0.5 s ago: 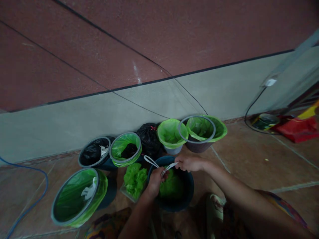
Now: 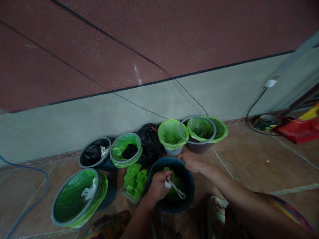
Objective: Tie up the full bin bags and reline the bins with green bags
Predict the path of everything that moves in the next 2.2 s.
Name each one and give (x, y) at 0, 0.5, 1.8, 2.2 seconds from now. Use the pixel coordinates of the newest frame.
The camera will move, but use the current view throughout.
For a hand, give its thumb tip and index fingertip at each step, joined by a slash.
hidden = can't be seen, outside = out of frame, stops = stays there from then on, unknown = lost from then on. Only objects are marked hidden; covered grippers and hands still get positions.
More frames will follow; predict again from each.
left hand: (170, 182)/(174, 180) (169, 177)/(172, 171) (168, 174)/(170, 176) (170, 177)/(167, 186)
right hand: (185, 167)/(178, 167) (175, 177)/(168, 178) (167, 168)/(169, 174) (172, 167)/(174, 172)

